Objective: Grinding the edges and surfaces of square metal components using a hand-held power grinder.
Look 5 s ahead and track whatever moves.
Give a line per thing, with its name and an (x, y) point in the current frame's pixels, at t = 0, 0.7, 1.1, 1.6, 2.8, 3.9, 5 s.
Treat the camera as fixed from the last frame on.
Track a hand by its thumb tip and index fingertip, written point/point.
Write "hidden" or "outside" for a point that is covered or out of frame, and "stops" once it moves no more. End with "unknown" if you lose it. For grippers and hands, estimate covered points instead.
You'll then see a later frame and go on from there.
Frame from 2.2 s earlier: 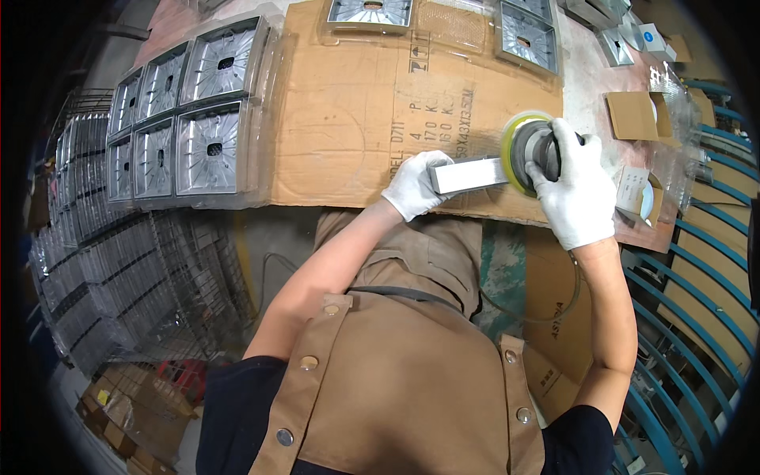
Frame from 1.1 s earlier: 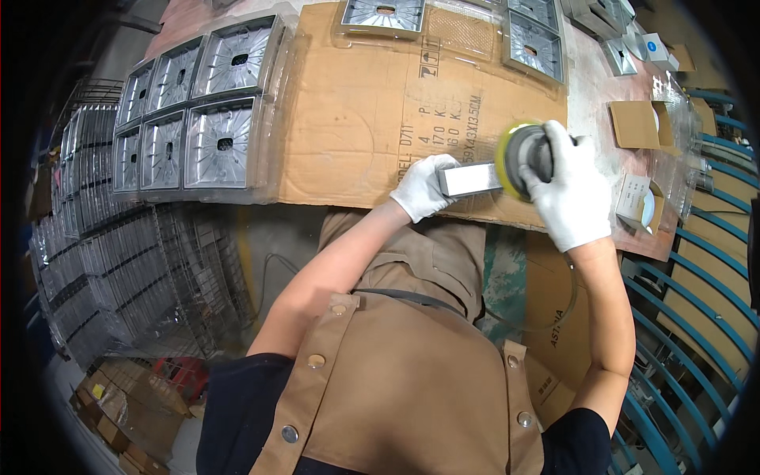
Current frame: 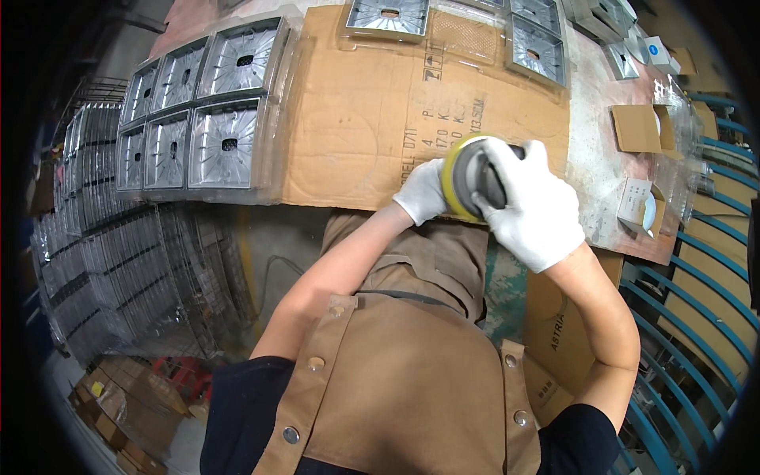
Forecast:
square metal housing: hidden (492, 185) (503, 183) (490, 182) (465, 180) (500, 169) (528, 167)
yellow-disc power grinder: (477, 178) (555, 200) (557, 202) (575, 203) (503, 171) (489, 212) (487, 198)
left hand: (462, 191)/(467, 174) (477, 206)/(473, 149) (497, 200)/(495, 176) (457, 183)/(455, 173) (468, 188)/(468, 175) (470, 182)/(466, 178) (473, 187)/(473, 175)
right hand: (490, 198)/(490, 147) (550, 206)/(588, 179) (550, 208)/(588, 181) (568, 208)/(606, 182) (512, 187)/(517, 141) (499, 235)/(496, 186) (497, 223)/(498, 174)

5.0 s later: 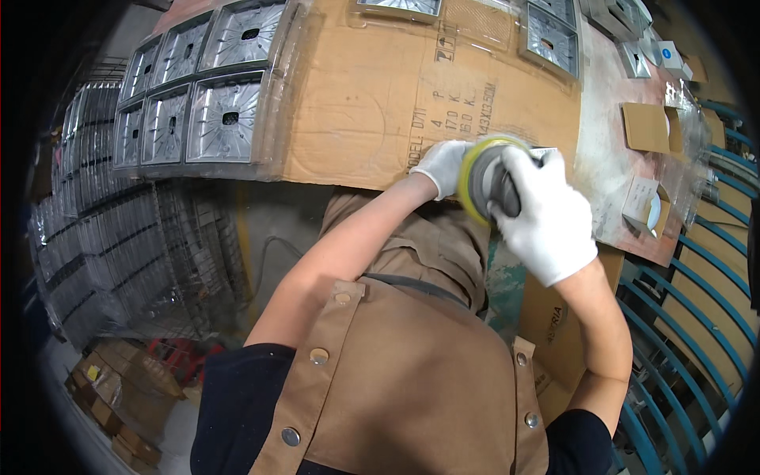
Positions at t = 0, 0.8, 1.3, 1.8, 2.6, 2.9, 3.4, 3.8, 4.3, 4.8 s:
square metal housing: (537, 154) (473, 165) (490, 166) (498, 166) (511, 164) (514, 161) (511, 162) (511, 160) (497, 160) (517, 154)
yellow-disc power grinder: (496, 182) (519, 168) (535, 167) (505, 162) (594, 176) (597, 184) (573, 165) (571, 155) (549, 169) (591, 174)
left hand: (479, 172)/(480, 160) (475, 168)/(475, 164) (477, 174)/(474, 168) (481, 175)/(477, 165) (479, 146)/(485, 148) (507, 189)/(498, 140) (497, 184)/(491, 163) (497, 183)/(489, 162) (498, 182)/(492, 162) (495, 180)/(490, 156)
right hand: (505, 209)/(509, 157) (529, 189)/(532, 143) (550, 187)/(550, 141) (520, 184)/(522, 137) (592, 179)/(618, 152) (593, 193)/(632, 160) (574, 171)/(595, 138) (571, 162)/(590, 122) (557, 183)/(573, 146) (588, 184)/(612, 149)

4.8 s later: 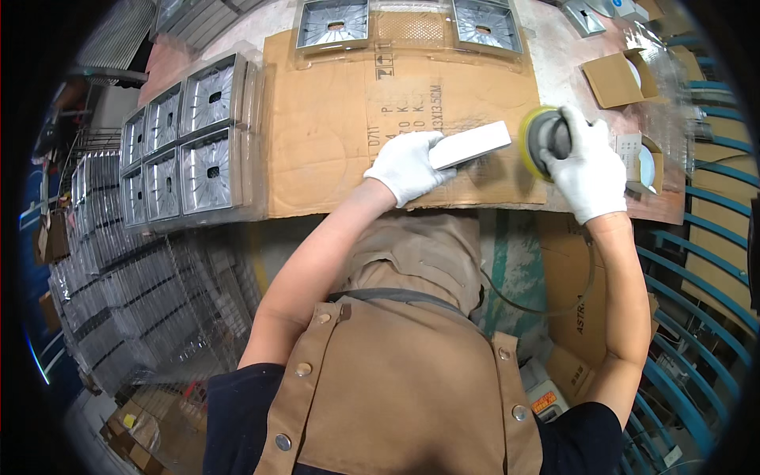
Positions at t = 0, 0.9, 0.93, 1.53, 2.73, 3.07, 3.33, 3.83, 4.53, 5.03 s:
square metal housing: (470, 145) (473, 147) (475, 147) (475, 145) (474, 143) (475, 145) (485, 144) (468, 158) (438, 169) (469, 151)
yellow-disc power grinder: (547, 141) (508, 168) (511, 171) (515, 164) (518, 148) (542, 202) (546, 197) (535, 177) (468, 160) (544, 146)
left hand: (454, 175)/(446, 153) (463, 161)/(454, 150) (464, 161)/(455, 149) (462, 163)/(455, 148) (461, 159)/(456, 144) (466, 163)/(455, 144) (476, 160)/(470, 135) (444, 176)/(435, 163) (445, 175)/(439, 162) (454, 174)/(445, 151)
right hand: (548, 153)/(561, 109) (522, 191)/(525, 142) (523, 190)/(525, 140) (523, 178)/(531, 130) (522, 156)/(535, 114) (546, 210)/(567, 165) (544, 213)/(576, 168) (536, 196)/(564, 139) (472, 185)/(478, 143) (543, 159)/(571, 117)

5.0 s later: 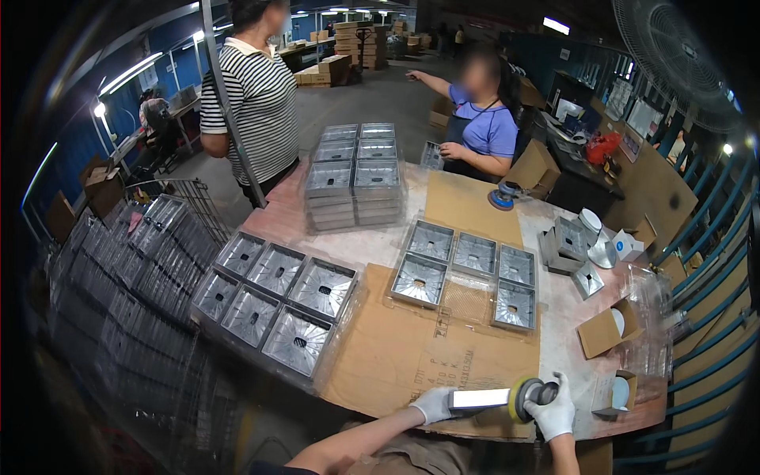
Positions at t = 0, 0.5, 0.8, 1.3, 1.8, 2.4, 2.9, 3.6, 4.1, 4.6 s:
yellow-disc power grinder: (532, 398) (521, 392) (519, 395) (519, 394) (519, 394) (519, 393) (519, 393) (522, 394) (551, 412) (479, 422)
right hand: (530, 406)/(554, 377) (515, 399)/(539, 378) (513, 399)/(534, 386) (513, 397)/(535, 384) (513, 397)/(536, 383) (513, 396)/(535, 384) (513, 396)/(535, 384) (513, 397)/(536, 384) (547, 416)/(575, 395) (481, 437)/(493, 400)

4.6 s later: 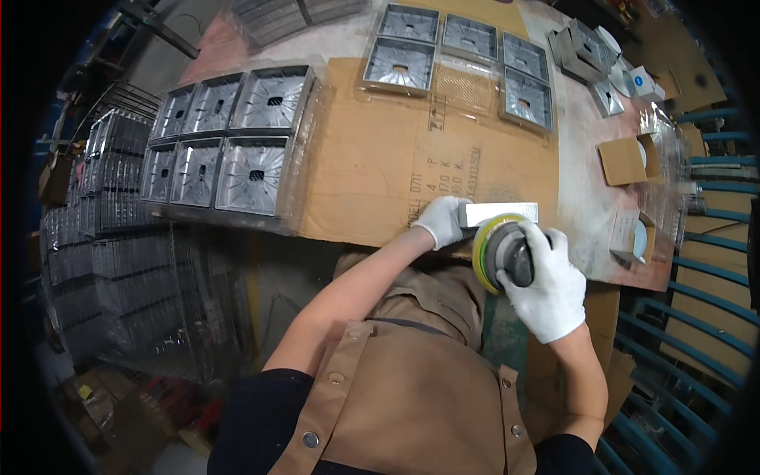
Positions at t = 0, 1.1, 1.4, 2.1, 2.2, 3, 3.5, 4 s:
square metal housing: (499, 213) (521, 212) (520, 213) (507, 217) (518, 216) (527, 216) (503, 221) (480, 227)
yellow-disc power grinder: (506, 253) (484, 238) (484, 236) (484, 247) (485, 242) (491, 240) (499, 218) (521, 212)
right hand: (509, 274)/(524, 221) (491, 259)/(494, 216) (490, 258)/(494, 213) (492, 269)/(495, 225) (491, 264)/(496, 220) (498, 263)/(504, 219) (506, 240)/(514, 197) (525, 225)/(535, 181)

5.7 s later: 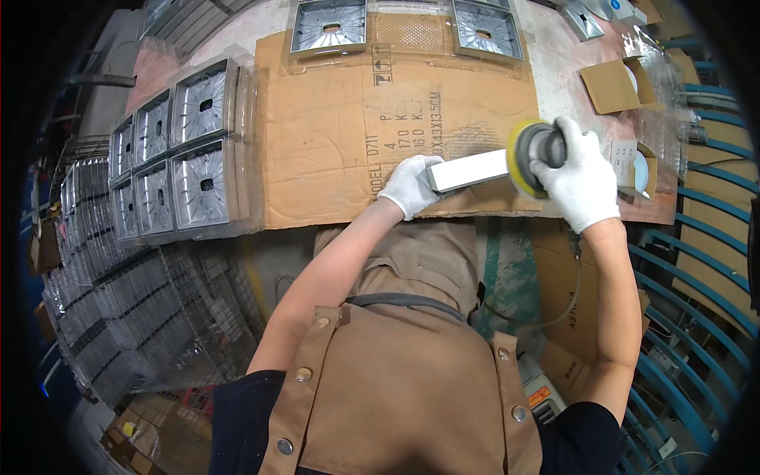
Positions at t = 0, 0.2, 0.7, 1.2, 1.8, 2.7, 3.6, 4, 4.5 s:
yellow-disc power grinder: (538, 156) (561, 153) (536, 149) (531, 151) (514, 152) (569, 172) (518, 186) (526, 187) (527, 185)
left hand: (427, 156)/(446, 159) (432, 156)/(443, 161) (439, 167)/(448, 174) (441, 176)/(450, 173) (444, 169)/(450, 176) (453, 181)/(441, 141) (471, 180)/(463, 162) stops
right hand: (540, 158)/(555, 120) (562, 151)/(582, 114) (541, 127)/(546, 112) (533, 140)/(537, 113) (520, 151)/(529, 111) (567, 179)/(597, 146) (525, 208)/(540, 161) (532, 203)/(548, 155) (531, 193)/(546, 151)

